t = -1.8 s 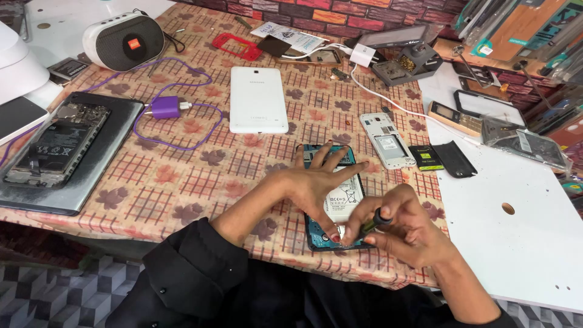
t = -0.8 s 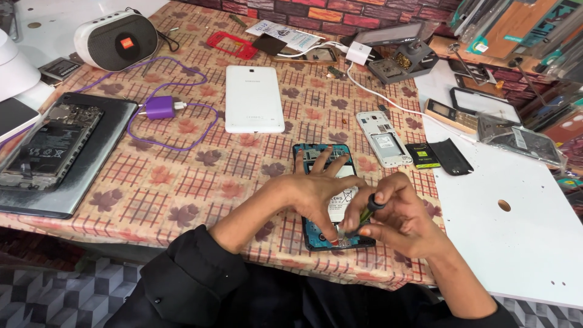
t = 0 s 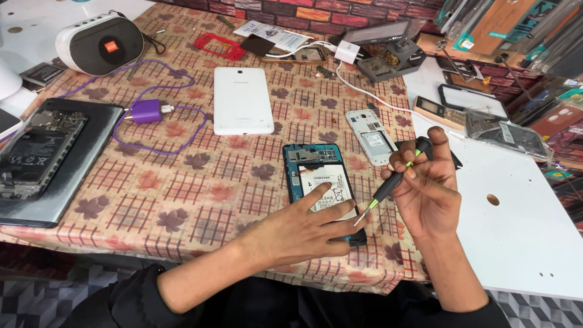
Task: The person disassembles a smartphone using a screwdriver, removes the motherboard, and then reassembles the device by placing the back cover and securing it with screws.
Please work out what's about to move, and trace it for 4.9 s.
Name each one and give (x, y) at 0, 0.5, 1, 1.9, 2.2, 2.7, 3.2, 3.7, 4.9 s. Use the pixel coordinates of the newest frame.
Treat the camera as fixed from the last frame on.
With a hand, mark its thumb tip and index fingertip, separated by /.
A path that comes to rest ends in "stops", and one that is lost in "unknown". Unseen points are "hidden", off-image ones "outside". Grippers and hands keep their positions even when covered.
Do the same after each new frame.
black and green precision screwdriver: (392, 182) (398, 161) (386, 165) (353, 203) (351, 207) (355, 210) (356, 212) (347, 224) (348, 217)
left hand: (308, 257)/(333, 243) (325, 241)/(339, 243) (320, 249)/(330, 229) (316, 247)/(327, 233) (316, 248)/(328, 234) (316, 249)/(330, 234) (316, 250)/(329, 237) (317, 247)/(329, 233) (358, 237)/(341, 218)
right hand: (407, 173)/(432, 132) (412, 157)/(435, 135) (400, 161)/(420, 137) (350, 208)/(371, 179) (350, 212)/(368, 183) (353, 220)/(373, 192) (352, 223)/(373, 195) (339, 244)/(355, 215) (372, 221)/(357, 203)

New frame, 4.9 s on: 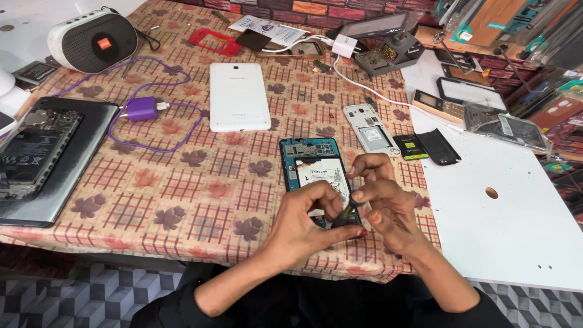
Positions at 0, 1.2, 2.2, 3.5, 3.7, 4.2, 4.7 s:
black and green precision screwdriver: (346, 212) (345, 204) (383, 179) (415, 152) (411, 149) (404, 152) (397, 151)
left hand: (357, 232)/(339, 214) (309, 250)/(320, 207) (319, 241)/(327, 232) (340, 202)/(362, 187) (362, 191)/(371, 178) (362, 197)/(367, 186) (334, 154)/(336, 152)
right hand: (371, 216)/(356, 198) (335, 224)/(358, 185) (381, 184)/(419, 136) (419, 153)/(459, 120) (415, 151)/(444, 125) (405, 154)/(435, 125) (388, 155)/(441, 126)

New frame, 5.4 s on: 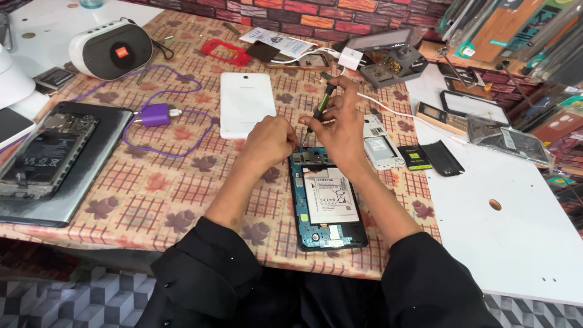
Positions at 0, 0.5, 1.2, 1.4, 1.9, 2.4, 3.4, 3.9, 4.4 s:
black and green precision screwdriver: (319, 111) (317, 113) (311, 112) (309, 113) (318, 112) (316, 111) (379, 91) (396, 101) (386, 126)
left hand: (292, 145)/(296, 141) (290, 147)/(296, 143) (292, 146)/(295, 142) (290, 146)/(295, 144) (295, 146)/(298, 143) (290, 144)/(298, 142) (297, 139)/(298, 134) (377, 211)/(369, 198) (328, 158)/(325, 139)
right hand: (303, 118)/(333, 79) (303, 120)/(332, 80) (299, 117)/(323, 83) (301, 118)/(313, 83) (315, 117)/(330, 81) (302, 122)/(326, 84) (381, 98)/(410, 68) (399, 96)/(426, 68) (378, 137)/(368, 111)

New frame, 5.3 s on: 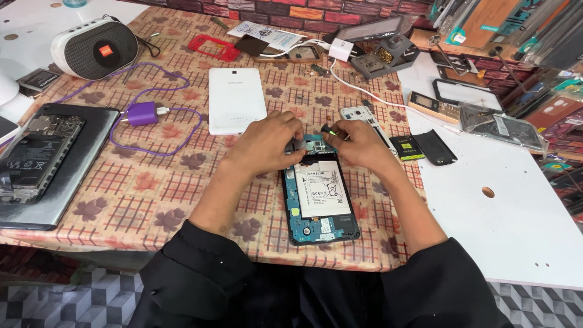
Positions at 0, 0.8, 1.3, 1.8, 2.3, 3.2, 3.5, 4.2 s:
black and green precision screwdriver: (335, 134) (360, 152) (363, 150) (366, 149) (348, 154) (349, 132) (355, 133) (369, 137)
blue C-shaped motherboard: (291, 186) (305, 181) (306, 175) (302, 171) (302, 183) (313, 173) (298, 143) (285, 132)
left hand: (302, 153)/(295, 136) (316, 141)/(314, 113) (325, 121)/(319, 126) (321, 113)/(319, 123) (323, 117)/(321, 134) (312, 105)/(319, 125) (264, 83)/(285, 84) (234, 70)/(254, 83)
right hand: (327, 139)/(333, 145) (330, 142)/(335, 127) (332, 133)/(338, 117) (332, 121)/(336, 128) (329, 128)/(339, 131) (322, 125)/(323, 136) (361, 126)/(345, 147) (340, 142)/(341, 147)

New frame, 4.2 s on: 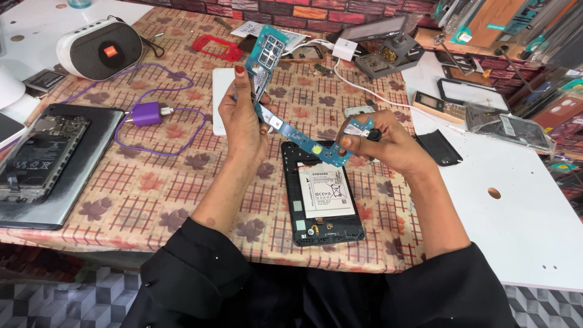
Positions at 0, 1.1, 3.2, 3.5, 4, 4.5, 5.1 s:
black and green precision screwdriver: (373, 137) (378, 134) hidden (514, 250) (412, 181) (408, 166) (400, 163)
blue C-shaped motherboard: (290, 133) (253, 169) (293, 189) (294, 189) (297, 190) (297, 187) (299, 192)
left hand: (238, 70)/(257, 83) (271, 141)/(251, 158) (304, 163)/(292, 139) (299, 174)/(299, 146) (304, 170)/(304, 149) (295, 212)/(307, 145) (323, 195)/(322, 147)
right hand: (344, 142)/(344, 147) (351, 137)/(354, 133) (517, 322)/outside (504, 234)/(550, 197) (405, 190)/(431, 157) (397, 186)/(431, 133) (394, 185)/(427, 135)

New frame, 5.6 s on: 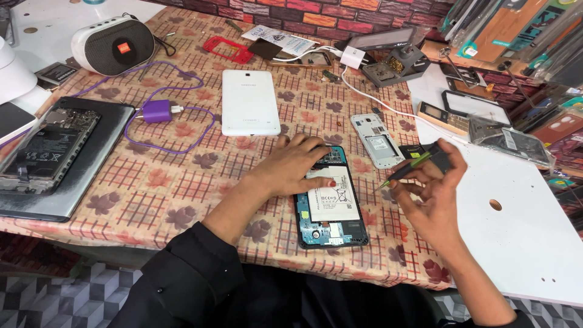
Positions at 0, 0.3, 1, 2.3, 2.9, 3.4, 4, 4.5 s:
black and green precision screwdriver: (406, 169) (408, 145) (361, 126) (361, 128) (362, 124) (350, 115) (342, 117) (352, 121)
left hand: (330, 187)/(327, 149) (319, 154)/(320, 150) (307, 150)/(318, 143) (306, 158)/(327, 147) (311, 162)/(324, 148) (305, 157)/(321, 146) (301, 152)/(313, 145) (289, 220)/(326, 140)
right hand: (400, 187)/(440, 143) (397, 163)/(442, 115) (355, 125)/(391, 98) (353, 127)/(390, 98) (354, 131)/(393, 96) (344, 131)/(368, 91) (331, 120)/(353, 95) (339, 120)/(369, 95)

